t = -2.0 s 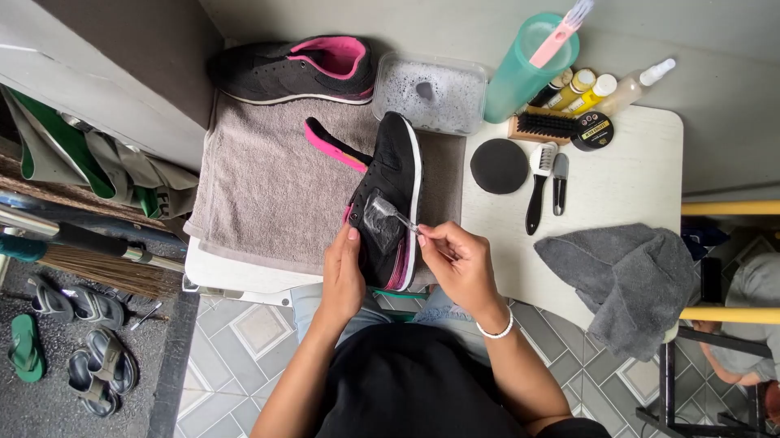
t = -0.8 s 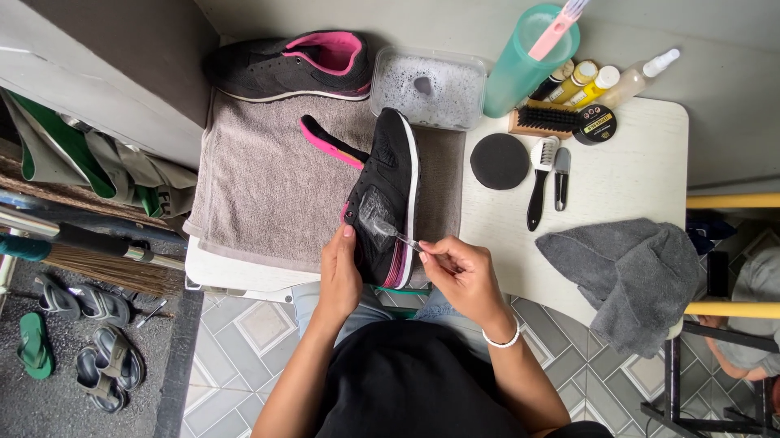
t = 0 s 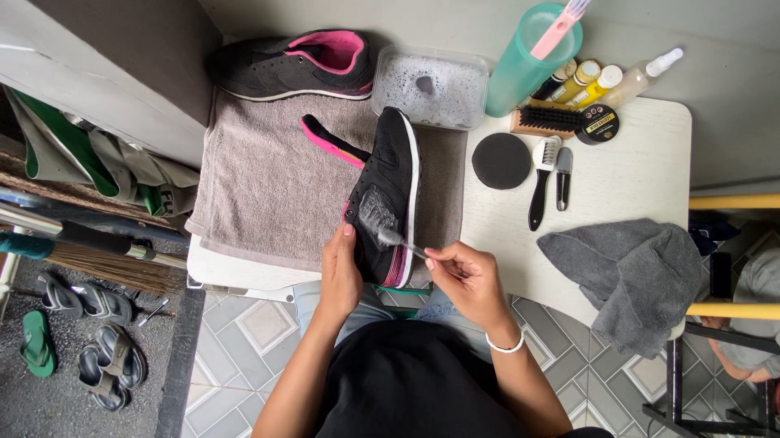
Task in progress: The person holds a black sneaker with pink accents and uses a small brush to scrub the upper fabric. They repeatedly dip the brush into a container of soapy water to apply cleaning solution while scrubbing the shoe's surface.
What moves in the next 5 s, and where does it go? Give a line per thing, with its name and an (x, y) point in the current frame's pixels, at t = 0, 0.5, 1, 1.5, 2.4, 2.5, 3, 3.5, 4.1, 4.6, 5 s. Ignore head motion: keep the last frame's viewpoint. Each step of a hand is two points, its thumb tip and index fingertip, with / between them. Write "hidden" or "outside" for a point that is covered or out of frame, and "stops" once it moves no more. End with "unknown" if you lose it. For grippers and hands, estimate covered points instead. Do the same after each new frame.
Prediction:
small clear gray toothbrush: (414, 249) (411, 221) (422, 239) (405, 225) (411, 234) (416, 234) (416, 250) (418, 241) (405, 221) stops
left hand: (346, 236)/(370, 235) (345, 236)/(370, 241) (345, 236)/(369, 239) (347, 224)/(360, 198) (349, 225)/(363, 199) (348, 224)/(364, 197) (348, 222)/(362, 197) (350, 225)/(363, 199) (346, 223)/(362, 197) (348, 225)/(364, 201) (346, 230)/(364, 209)
right hand: (428, 261)/(425, 261) (426, 236)/(421, 229) (438, 258)/(434, 258) (421, 240)/(416, 240) (428, 249)/(425, 252) (432, 248)/(429, 253) (431, 265)/(427, 265) (433, 257)/(427, 257) (420, 236)/(417, 239) stops

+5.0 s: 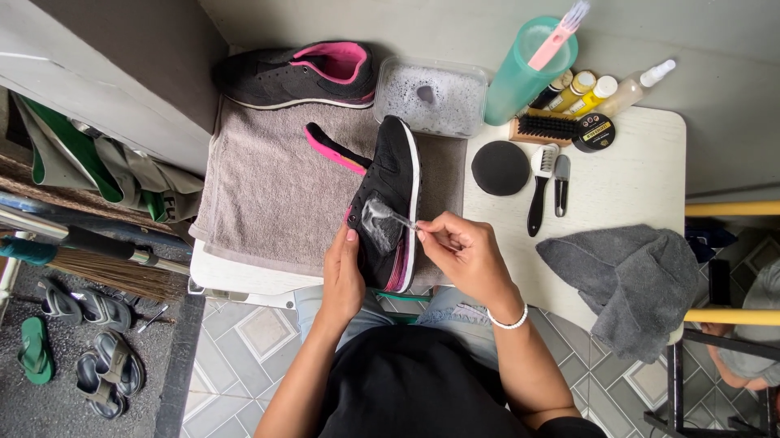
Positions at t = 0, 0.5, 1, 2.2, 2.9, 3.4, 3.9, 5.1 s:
black sneaker with pink accents: (388, 204) (387, 205) (386, 208) (377, 220) stops
small clear gray toothbrush: (408, 223) (405, 233) (416, 216) (387, 246) (386, 231) (392, 239) (396, 227) (396, 244)
left hand: (349, 235)/(366, 215) (350, 230)/(369, 207) (348, 234)/(363, 257) (332, 230)/(338, 252) (332, 231)/(335, 254) (330, 231)/(336, 254) (330, 229)/(337, 251) (329, 230)/(342, 244)
right hand: (424, 235)/(421, 239) (424, 244)/(421, 248) (438, 226)/(431, 218) (404, 244)/(402, 245) (405, 232)/(403, 235) (409, 240)/(408, 242) (415, 230)/(413, 232) (414, 244)/(414, 246)

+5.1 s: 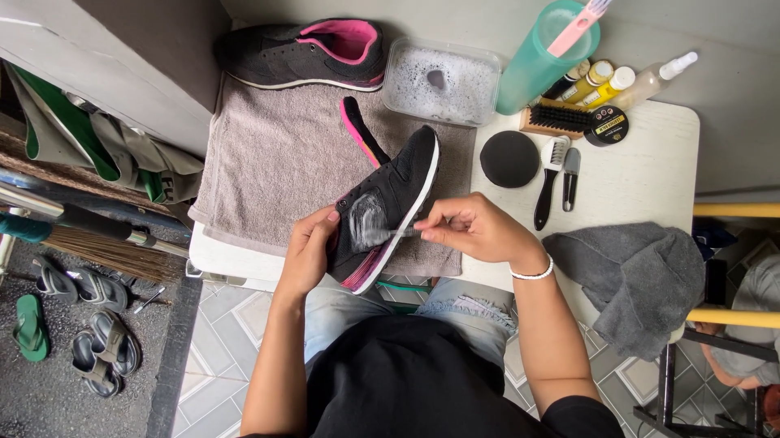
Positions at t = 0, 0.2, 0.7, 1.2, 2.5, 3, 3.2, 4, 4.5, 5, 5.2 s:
black sneaker with pink accents: (383, 207) (382, 208) (383, 208) (382, 208) (383, 210) (390, 204) (392, 198) stops
small clear gray toothbrush: (405, 232) (403, 233) (397, 221) (408, 208) (408, 221) (409, 248) (428, 258) (428, 215) (413, 221) (413, 219) (415, 212)
left hand: (335, 216)/(348, 230) (335, 217)/(348, 231) (335, 218)/(350, 230) (335, 218)/(351, 227) (340, 219)/(355, 233) (346, 224)/(351, 252) (344, 225)/(344, 259) (352, 222)/(361, 249) stops
right hand: (423, 233)/(422, 235) (423, 234)/(422, 237) (416, 225)/(414, 227) (426, 213)/(423, 216) (428, 244)/(420, 229) (422, 273)/(418, 263) (439, 285)/(438, 272) (448, 237)/(437, 226) (431, 240)/(423, 231) (431, 235)/(424, 226) (433, 229)/(425, 222)

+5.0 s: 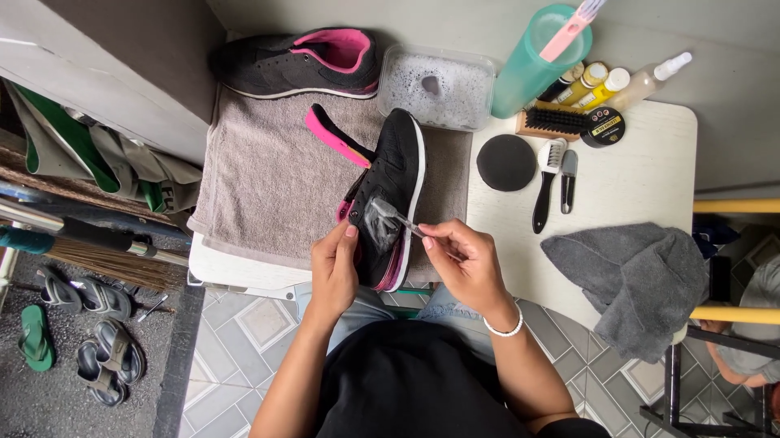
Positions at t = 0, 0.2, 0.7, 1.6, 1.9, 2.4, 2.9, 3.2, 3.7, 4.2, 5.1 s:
small clear gray toothbrush: (409, 225) (411, 219) (417, 234) (414, 254) (414, 237) (473, 105) (454, 101) (428, 173) (409, 241) stops
left hand: (350, 229)/(358, 258) (350, 229)/(361, 256) (351, 229)/(360, 256) (346, 226)/(354, 255) (346, 227)/(354, 255) (347, 228)/(356, 254) (345, 229)/(362, 247) stops
right hand: (428, 241)/(420, 233) (430, 235)/(422, 229) (432, 251)/(424, 247) (429, 269)/(423, 266) (428, 254)/(422, 249) (488, 126)/(484, 124) (468, 117)/(463, 113) (444, 193)/(435, 182) (427, 261)/(420, 256) stops

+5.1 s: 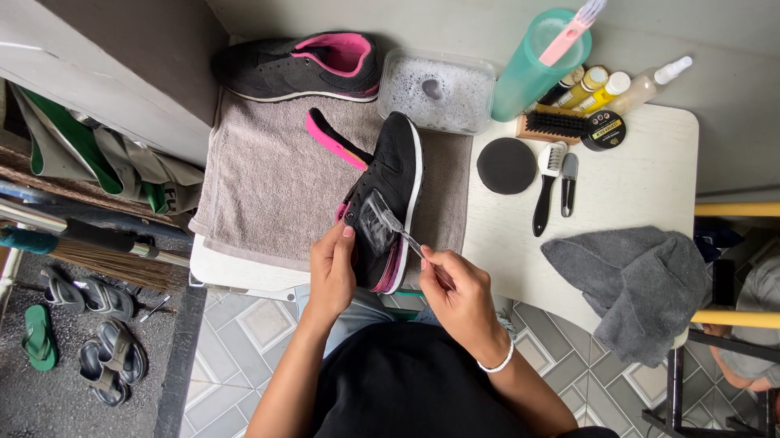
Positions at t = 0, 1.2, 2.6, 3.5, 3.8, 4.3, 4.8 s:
small clear gray toothbrush: (412, 242) (405, 227) (413, 246) (404, 223) (406, 236) (404, 237) (406, 256)
right hand: (426, 264)/(421, 261) (419, 244)/(412, 240) (431, 266)/(423, 261) (420, 241)/(414, 236) (421, 251)/(413, 246) (419, 253)/(412, 250) (418, 270)/(415, 270)

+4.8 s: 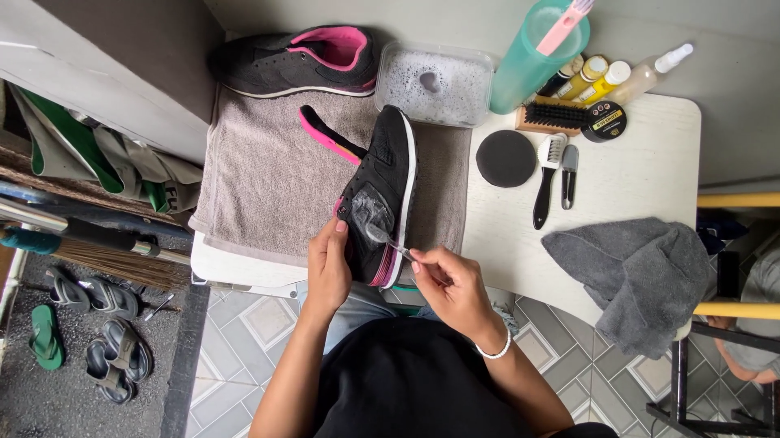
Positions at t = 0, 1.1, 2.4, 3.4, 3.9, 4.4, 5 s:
small clear gray toothbrush: (403, 251) (421, 247) (415, 248) (396, 218) (398, 223) (404, 217) (405, 210)
left hand: (339, 224)/(355, 245) (337, 226)/(355, 244) (337, 224)/(353, 245) (342, 228)/(361, 241) (346, 235)/(366, 235) stops
right hand: (416, 265)/(412, 265) (438, 258)/(436, 260) (435, 261)/(431, 263) (418, 235)/(412, 238) (419, 236)/(416, 243) (423, 233)/(421, 238) (426, 224)/(421, 228)

